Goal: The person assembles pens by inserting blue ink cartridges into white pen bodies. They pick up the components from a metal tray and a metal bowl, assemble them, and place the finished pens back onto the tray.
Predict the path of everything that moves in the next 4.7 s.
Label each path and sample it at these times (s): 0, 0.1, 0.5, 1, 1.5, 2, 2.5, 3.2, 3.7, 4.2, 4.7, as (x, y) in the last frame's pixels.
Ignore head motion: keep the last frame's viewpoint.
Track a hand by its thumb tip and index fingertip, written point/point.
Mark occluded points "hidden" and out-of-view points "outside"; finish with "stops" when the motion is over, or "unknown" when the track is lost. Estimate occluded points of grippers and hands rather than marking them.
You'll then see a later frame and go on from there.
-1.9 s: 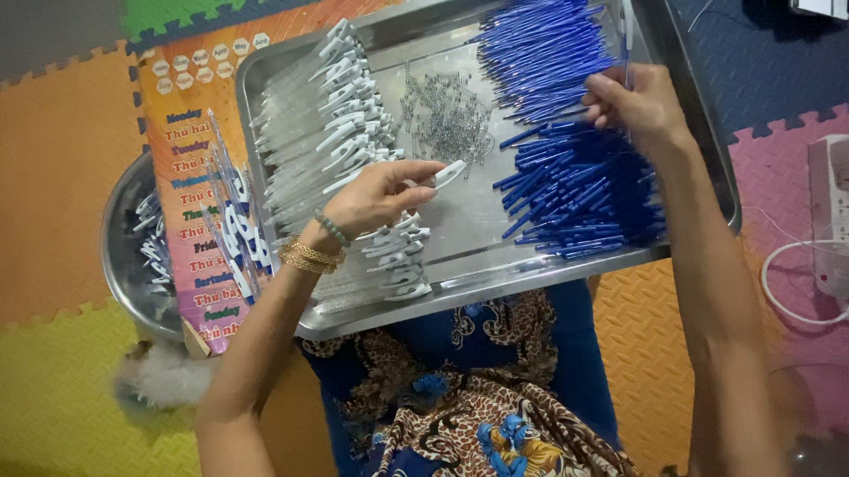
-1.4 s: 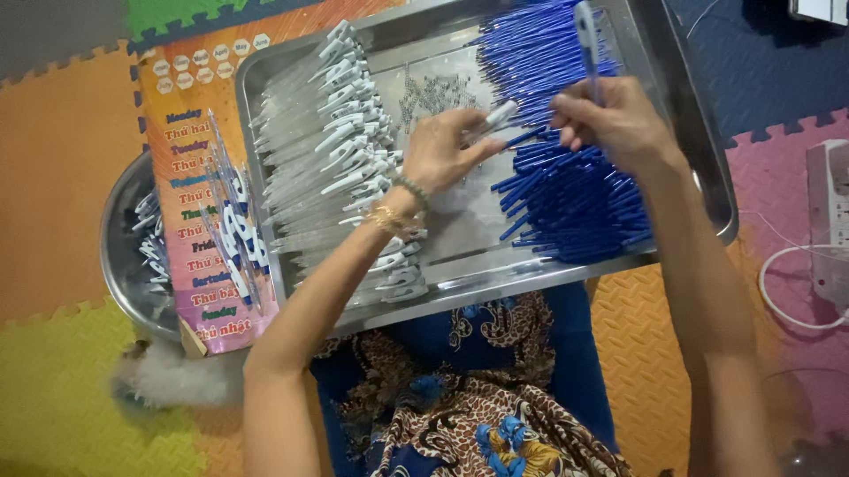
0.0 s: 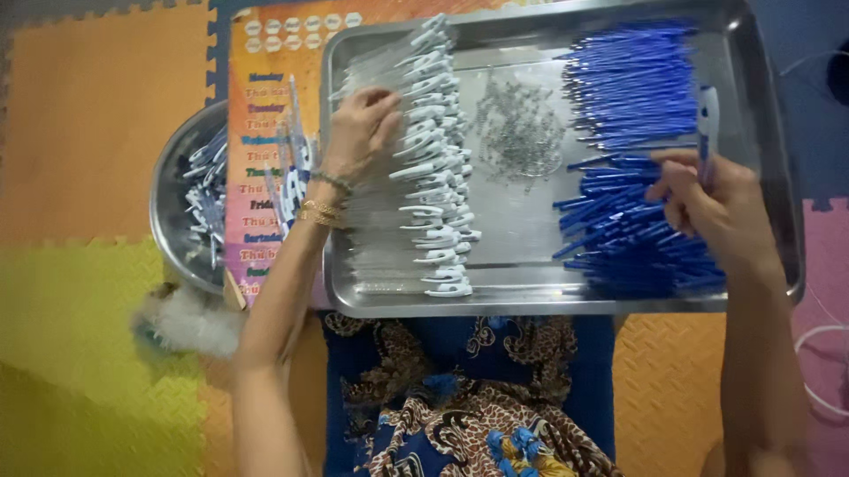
clear pen with white clip and blue button: (706, 148) (708, 161) (658, 183) (627, 203) (477, 231) (516, 223) (583, 209) (542, 267) (540, 272) (498, 343) (537, 212)
clear pen body with white clip: hidden hidden hidden hidden (341, 222) (423, 297) (433, 280) (438, 270) (442, 259) (442, 251) (455, 268)
left hand: (396, 113)/(396, 97) (355, 112)/(355, 95) (286, 198)/(278, 198) (288, 197)/(278, 185) (325, 204)/(327, 188) (388, 286)/(403, 266) (434, 267)/(456, 252) (435, 253)/(457, 251) (440, 255)/(454, 241) (438, 250)/(456, 233) (457, 258)/(481, 240)
right hand: (668, 166)/(652, 164) (668, 172)/(649, 172) (623, 198)/(607, 202) (595, 215)/(578, 212) (456, 255)/(439, 238) (482, 245)/(472, 252) (578, 204)/(519, 217) (465, 261)/(483, 258) (464, 260)/(481, 259) (455, 296)/(451, 297) (494, 230)/(478, 221)

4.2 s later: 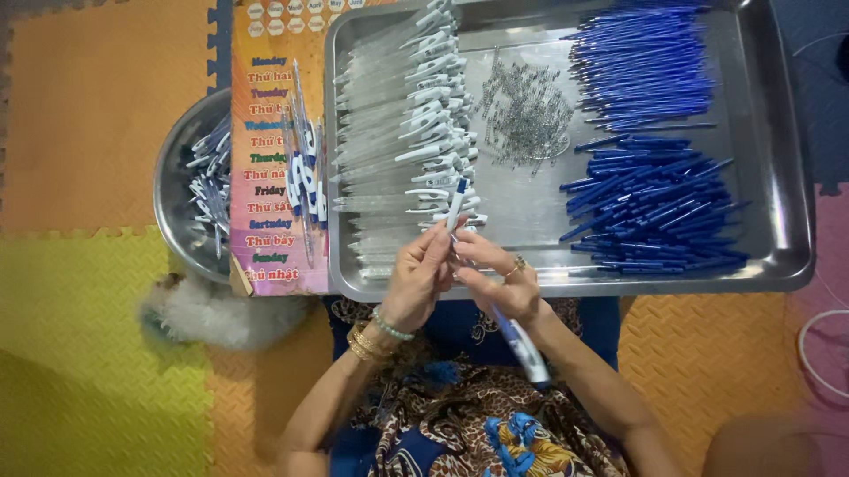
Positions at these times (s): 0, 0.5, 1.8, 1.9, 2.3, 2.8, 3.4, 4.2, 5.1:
clear pen with white clip and blue button: (505, 322) (544, 191) (766, 113) (753, 135) (551, 183) (591, 175) (592, 171) (737, 100) (571, 103)
clear pen body with white clip: (448, 233) (461, 249) (467, 235) (469, 224) (479, 200) (419, 179) (467, 187) (447, 172) (446, 98)
thin blue ink refill: hidden hidden hidden hidden hidden (520, 196) (519, 198) (681, 115) hidden
left hand: (444, 232)/(462, 215) (464, 239)/(487, 221) (475, 233)/(499, 221) (480, 229)/(498, 206) (484, 203)/(487, 209) (425, 185)/(435, 178) (476, 206)/(476, 186) (457, 180)/(458, 161) (459, 88)/(457, 92)
right hand: (462, 275)/(458, 277) (500, 209)/(485, 201) (717, 117)/(725, 116) (695, 132)/(663, 148) (523, 180)/(494, 190) (545, 203)/(531, 194) (545, 199)/(534, 191) (719, 89)/(710, 108) (528, 127)/(516, 127)

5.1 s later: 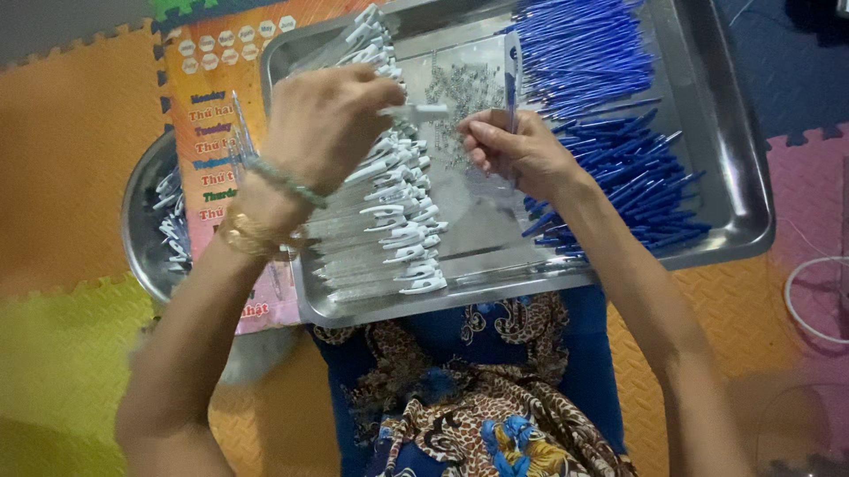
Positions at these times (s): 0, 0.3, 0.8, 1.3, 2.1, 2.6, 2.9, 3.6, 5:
clear pen with white clip and blue button: (512, 101) (479, 110) (474, 115) (515, 135) (521, 157) (434, 201) (411, 240) (528, 227) (486, 258)
clear pen body with white clip: (385, 114) (340, 148) hidden hidden hidden hidden hidden hidden hidden
clear pen body with white clip: hidden hidden hidden hidden (240, 186) (205, 183) (324, 229) (370, 255) (400, 248)
left hand: (396, 102)/(394, 107) (354, 158)/(351, 143) (378, 245)/(374, 229) (247, 228)/(235, 216) (238, 231)/(232, 225) (154, 220)/(146, 210) (261, 232)/(257, 214) (362, 248)/(374, 209) (391, 244)/(408, 219)
right hand: (473, 130)/(462, 131) (494, 113)/(480, 103) (489, 114)/(472, 95) (506, 134)/(501, 116) (506, 151)/(501, 142) (430, 188)/(405, 172) (388, 248)/(364, 225) (484, 224)/(446, 250) (406, 251)/(416, 250)

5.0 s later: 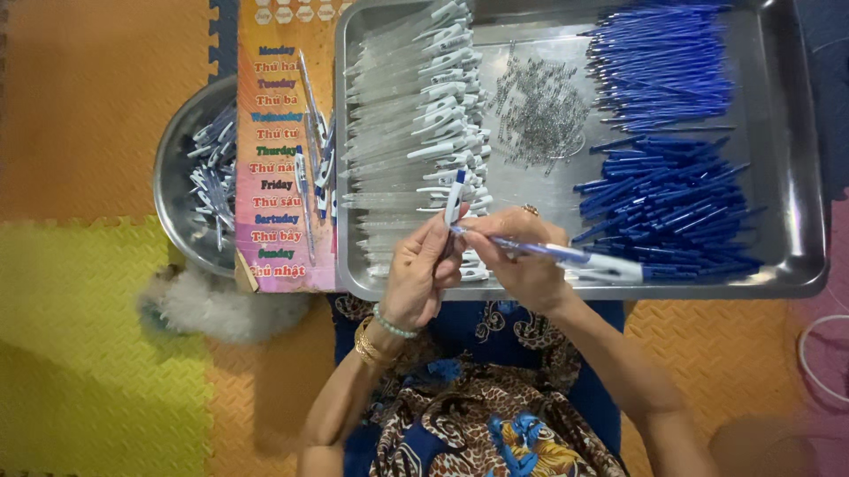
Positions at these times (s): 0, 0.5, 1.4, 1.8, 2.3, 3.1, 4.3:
clear pen with white clip and blue button: (547, 252) (535, 288) (522, 317) (564, 187) (648, 124) (689, 133) (676, 133)
clear pen body with white clip: (448, 231) (450, 233) (461, 234) (476, 248) (487, 254) (509, 250) (522, 231)
dark blue pen plunger: hidden hidden hidden hidden (559, 195) (593, 201) (595, 197)
left hand: (441, 225)/(460, 203) (442, 229)/(461, 210) (456, 230)/(474, 214) (478, 237)/(500, 216) (495, 239)/(518, 211) (535, 240)/(557, 219) (548, 222)/(567, 207)
right hand: (464, 233)/(476, 233) (467, 249)/(472, 247) (474, 259)/(475, 262) (514, 204)/(500, 204) (598, 146)/(586, 158) (638, 159)/(624, 168) (623, 163)/(612, 171)

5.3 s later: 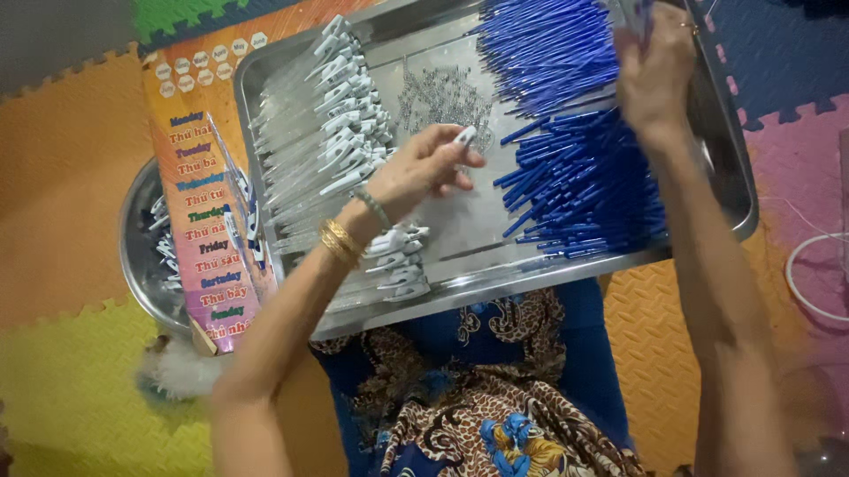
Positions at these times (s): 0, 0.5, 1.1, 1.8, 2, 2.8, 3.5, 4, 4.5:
clear pen with white clip and blue button: (639, 24) (475, 97) (484, 95) (448, 102) (452, 99) (464, 105) (463, 107) (467, 107) (469, 109)
clear pen body with white clip: (440, 159) (422, 128) (396, 112) (311, 117) hidden hidden hidden hidden hidden
left hand: (467, 146)/(476, 137) (456, 127)/(428, 136) (436, 119)/(432, 108) (338, 118)/(333, 101) (318, 73)/(312, 49) (365, 59)/(362, 31) (265, 107)/(257, 75) (301, 163)/(284, 124) (260, 149)/(242, 117)
right hand: (622, 32)/(623, 25) (456, 106)/(438, 125) (464, 113)/(450, 124) (460, 124)/(450, 118) (455, 122)/(451, 119) (460, 127)/(455, 123) (460, 131)/(453, 126) (466, 135)/(457, 129) (467, 138)/(459, 131)

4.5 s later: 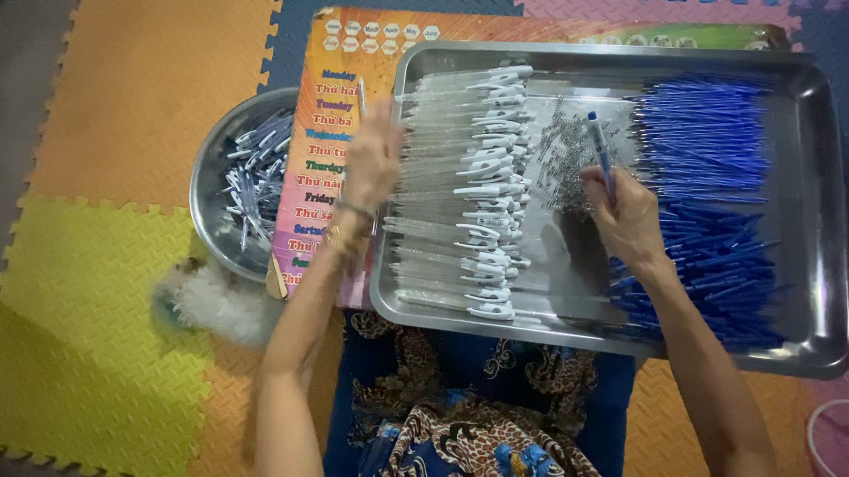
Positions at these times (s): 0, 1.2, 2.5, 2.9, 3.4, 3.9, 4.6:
clear pen with white clip and blue button: (605, 162) (547, 223) (615, 222) (658, 260) (653, 272) (659, 281) (601, 286)
clear pen with white clip and blue button: hidden (394, 222) (524, 284) (505, 273) (505, 269) (491, 250) (489, 271)
left hand: (402, 125)/(395, 92) (385, 222)/(384, 199) (519, 287)/(540, 297) (502, 280)/(528, 267) (505, 270)/(529, 259) (487, 254)/(513, 237) (487, 256)/(509, 247)
right hand: (590, 187)/(585, 177) (519, 254)/(500, 227) (571, 248)/(561, 235) (643, 248)/(607, 253) (685, 250)/(647, 234) (569, 263)/(585, 260) (518, 271)/(528, 267)

